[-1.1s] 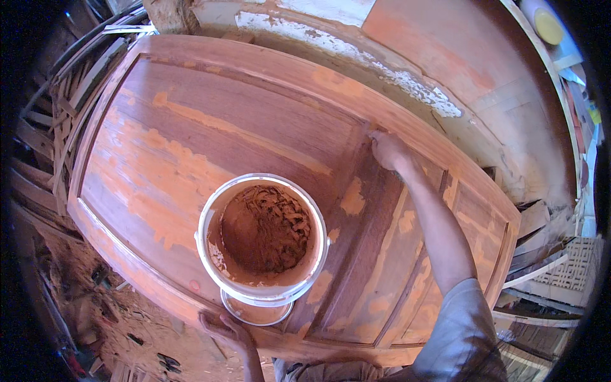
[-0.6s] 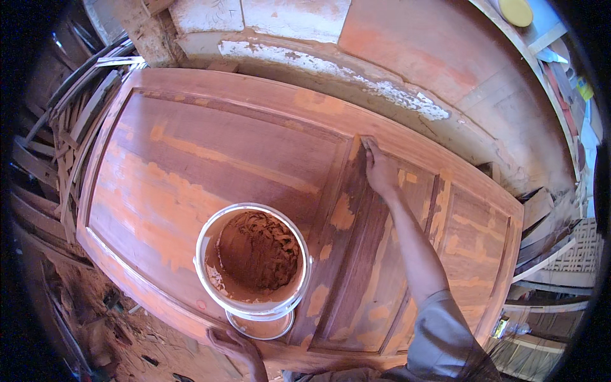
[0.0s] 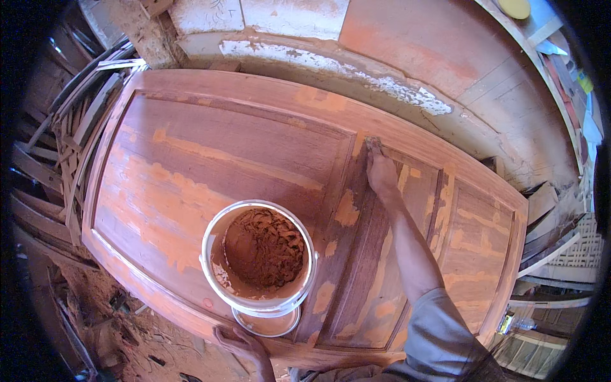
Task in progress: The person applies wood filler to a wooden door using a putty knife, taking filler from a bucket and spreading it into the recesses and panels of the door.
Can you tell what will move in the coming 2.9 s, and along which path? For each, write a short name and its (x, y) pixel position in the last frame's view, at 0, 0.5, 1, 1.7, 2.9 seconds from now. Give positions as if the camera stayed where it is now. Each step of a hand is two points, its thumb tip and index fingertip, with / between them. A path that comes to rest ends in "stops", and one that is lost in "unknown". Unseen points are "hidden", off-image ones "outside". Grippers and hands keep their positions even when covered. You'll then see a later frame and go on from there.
putty knife: (373, 147) (376, 143) (376, 145) (374, 146) (421, 360)
left hand: (234, 329)/(217, 329) (234, 329)/(217, 329) (234, 329)/(217, 329) (236, 328)/(218, 329) (273, 360)/(259, 355)
right hand: (371, 156)/(372, 146) (371, 131)/(367, 128) (374, 144)/(370, 137) (369, 132)/(370, 137) (429, 354)/(421, 359)

